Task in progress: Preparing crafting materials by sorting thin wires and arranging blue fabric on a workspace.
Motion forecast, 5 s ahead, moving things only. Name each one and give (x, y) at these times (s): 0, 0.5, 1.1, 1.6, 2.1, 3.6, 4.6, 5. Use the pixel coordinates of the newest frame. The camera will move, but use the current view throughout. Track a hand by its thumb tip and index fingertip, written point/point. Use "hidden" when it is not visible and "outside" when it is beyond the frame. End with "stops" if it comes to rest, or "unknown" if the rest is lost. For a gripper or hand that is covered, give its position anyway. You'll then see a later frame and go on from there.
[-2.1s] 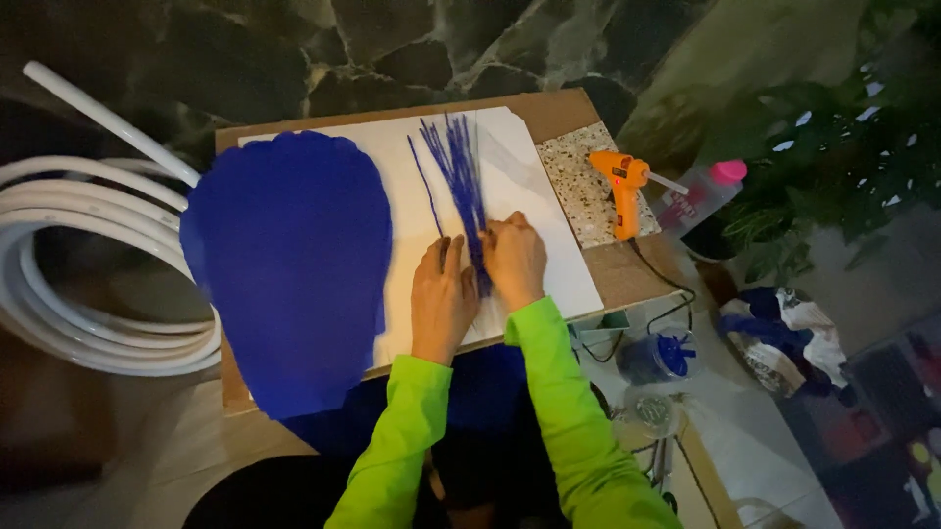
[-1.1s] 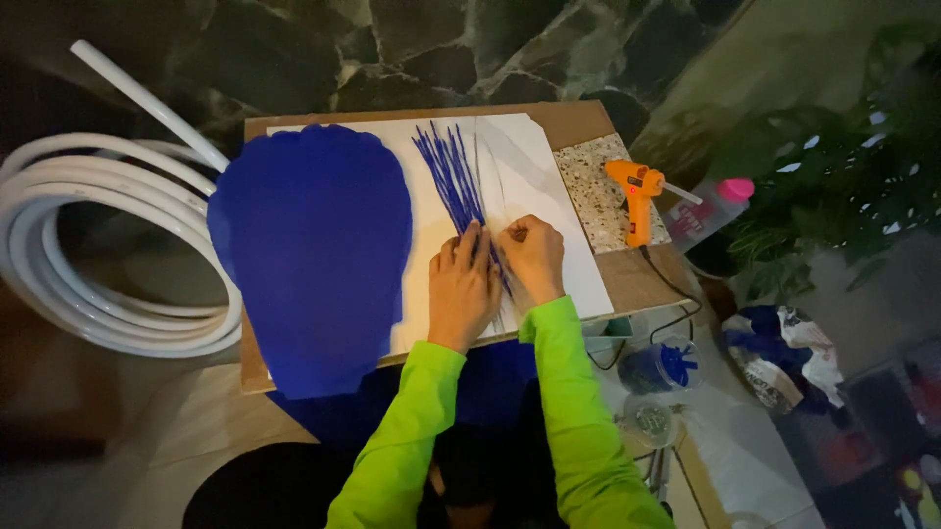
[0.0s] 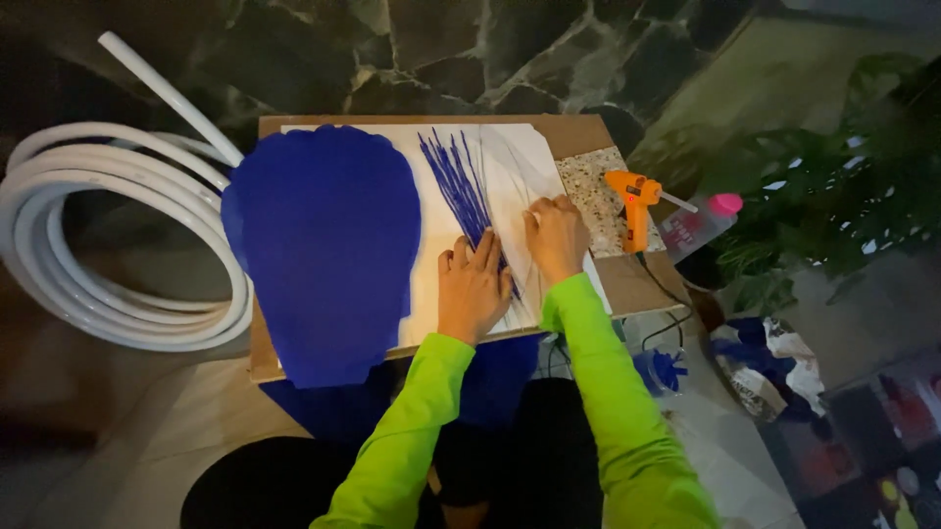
bundle of thin silver wires: (525, 198) (511, 181) (513, 173) (513, 173) (513, 173) (524, 204) (531, 216) (531, 223)
right hand: (529, 215)/(533, 214) (495, 218)/(490, 213) (499, 218)/(494, 212) (473, 195)/(473, 198) (467, 187)/(476, 186) (527, 156)/(520, 156) (520, 230)/(514, 228) (558, 221)/(557, 216)

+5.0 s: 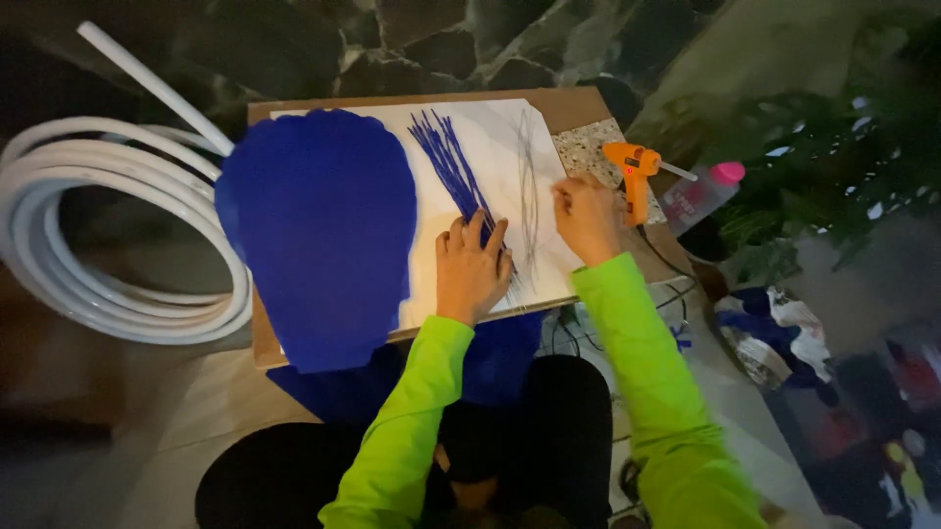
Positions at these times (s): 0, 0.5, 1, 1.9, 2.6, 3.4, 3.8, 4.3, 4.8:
bundle of thin silver wires: (529, 198) (529, 197) (532, 182) (535, 183) (534, 197) (542, 202) (547, 200) stops
left hand: (509, 254)/(504, 222) (508, 254)/(503, 235) (504, 255)/(501, 238) (488, 251)/(487, 243) (451, 240)/(458, 213) (521, 265)/(524, 243) (507, 262)/(499, 257) (494, 264)/(493, 258) (492, 265)/(495, 258)
right hand: (557, 195)/(556, 190) (510, 224)/(543, 227) (530, 206)/(540, 207) (537, 183)/(532, 175) (531, 249)/(551, 237) (552, 253)/(559, 239) (570, 242)/(567, 231) (585, 250)/(575, 232) (527, 301)/(532, 281)

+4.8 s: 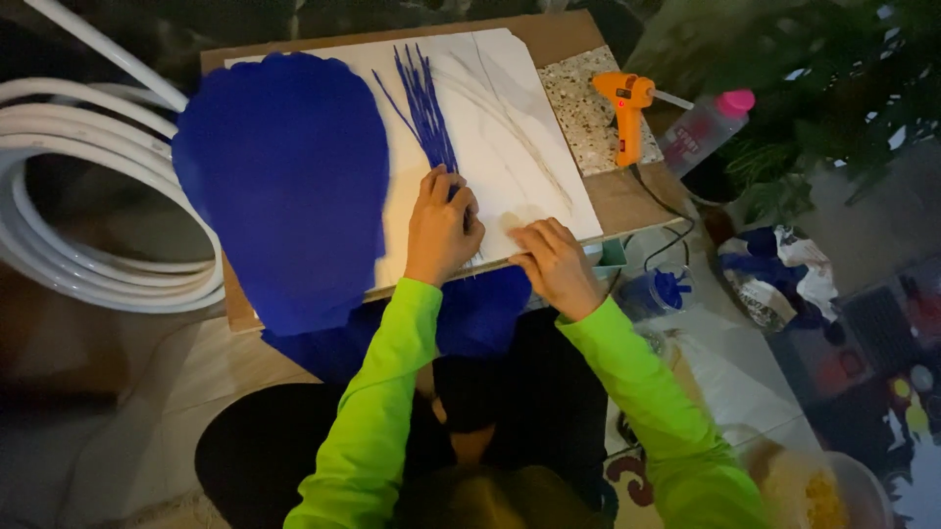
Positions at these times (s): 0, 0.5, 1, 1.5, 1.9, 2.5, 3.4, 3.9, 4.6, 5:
bundle of thin silver wires: (526, 141) (526, 141) (526, 141) (526, 141) (526, 141) (524, 133) (526, 130) (520, 135) (506, 116) (507, 108)
left hand: (469, 218)/(470, 211) (469, 219)/(471, 212) (470, 223)/(475, 214) (467, 226)/(475, 214) (466, 219)/(474, 212) (547, 225)/(580, 195) (558, 226)/(579, 197) (486, 205)/(497, 148) (448, 210)/(442, 176) (446, 212)/(438, 177)
right hand: (504, 254)/(509, 234) (497, 258)/(499, 254) (494, 257)/(501, 254) (493, 255)/(494, 254) (492, 259)/(497, 261) (529, 270)/(530, 280) (641, 486)/(627, 479) (599, 343)/(610, 359) (468, 142)/(464, 131) (469, 108)/(474, 91)

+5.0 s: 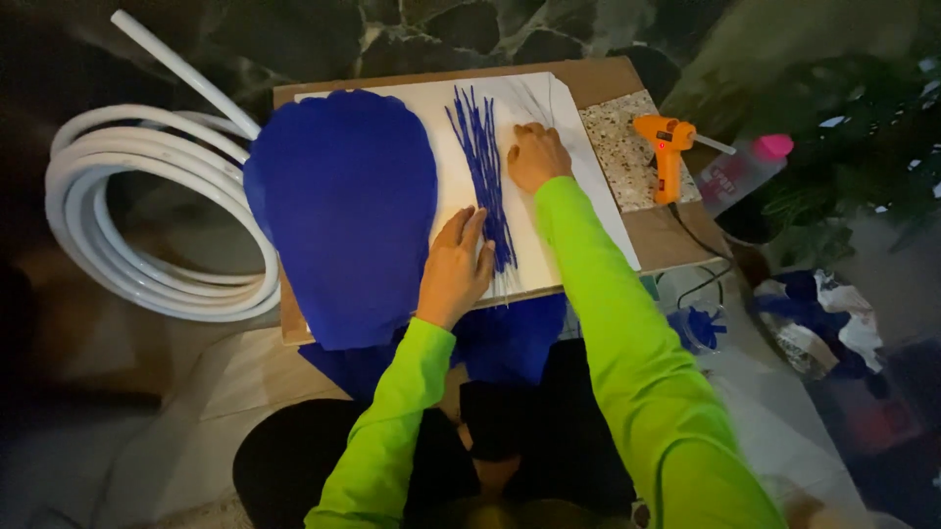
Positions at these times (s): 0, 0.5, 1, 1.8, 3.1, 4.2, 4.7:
bundle of blue wrapped wires: (487, 179) (487, 171) (510, 154) (559, 104) (517, 99) (455, 156) (463, 191)
bundle of thin silver wires: (550, 147) (565, 168) stops
left hand: (490, 243)/(484, 210) (449, 242)/(455, 211) (478, 231)/(473, 207) (516, 200)/(521, 202) (502, 187)/(501, 215) (477, 245)/(465, 239) (481, 252)/(446, 235)
right hand: (512, 146)/(517, 130) (491, 194)/(503, 195) (499, 171)/(497, 180) (506, 103)/(518, 108) (473, 119)/(489, 147) (448, 188)/(465, 150) (564, 197)/(581, 192)

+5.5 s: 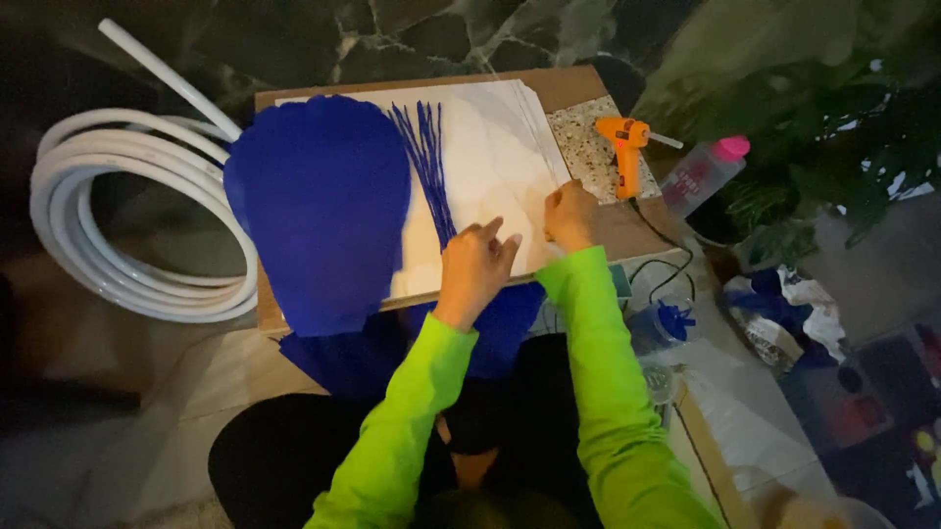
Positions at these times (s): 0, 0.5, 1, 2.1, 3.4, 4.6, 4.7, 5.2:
bundle of thin silver wires: (554, 184) (512, 184) (478, 160) (532, 239) (551, 215) (501, 172) (501, 171) (497, 177)
left hand: (516, 236)/(500, 220) (508, 161)/(529, 160) (463, 134)/(485, 143) (532, 270)/(548, 297) (526, 291)/(532, 316) (517, 288)/(493, 264) (521, 342)/(494, 300) (474, 422)/(475, 391)
right hand: (558, 194)/(561, 202) (538, 243)/(532, 245) (597, 260)/(552, 243) (577, 180)/(523, 162) (565, 151)/(541, 170) (499, 164)/(493, 175) (499, 164)/(499, 181) (487, 155)/(509, 146)

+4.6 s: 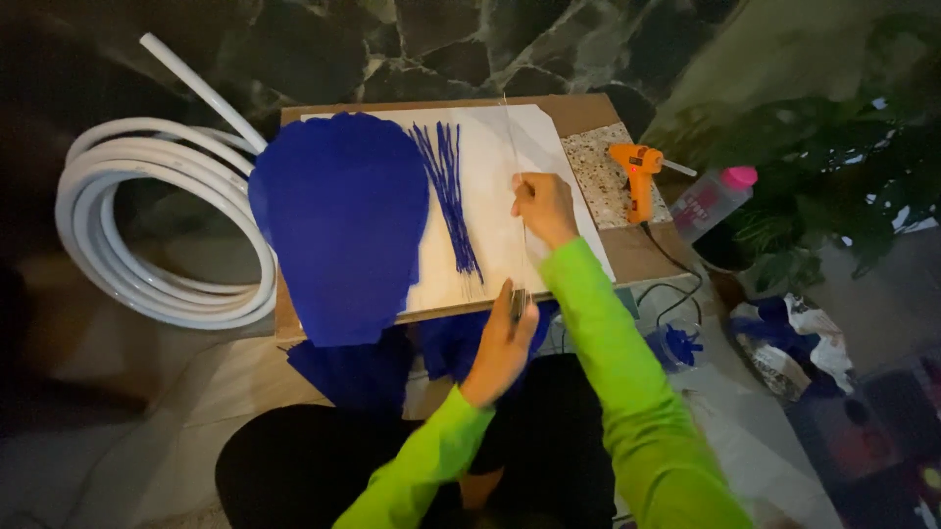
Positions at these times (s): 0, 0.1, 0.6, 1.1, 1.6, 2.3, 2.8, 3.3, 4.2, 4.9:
bundle of thin silver wires: (519, 191) (517, 190) (514, 196) (515, 213) stops
clear plastic cup of blue strips: (675, 348) (675, 348) (675, 348) (675, 348) (675, 348) (683, 354) (643, 366) (640, 363) (640, 363) hidden
left hand: (534, 305)/(509, 281) (537, 358)/(510, 316) (485, 437)/(486, 406) (463, 369)/(469, 374) (509, 480)/(504, 389) (501, 464)/(504, 413) (499, 482)/(502, 433) (482, 479)/(486, 434) (399, 407)/(416, 396) (404, 405)/(420, 395)
right hand: (517, 184)/(510, 194) (515, 183)/(514, 200) (505, 175)/(526, 167) (499, 485)/(510, 388) (544, 430)/(543, 395) (675, 380)/(676, 382) (649, 397)/(641, 390) (675, 384)/(667, 361) (540, 227)/(537, 222) (635, 193)/(648, 181)

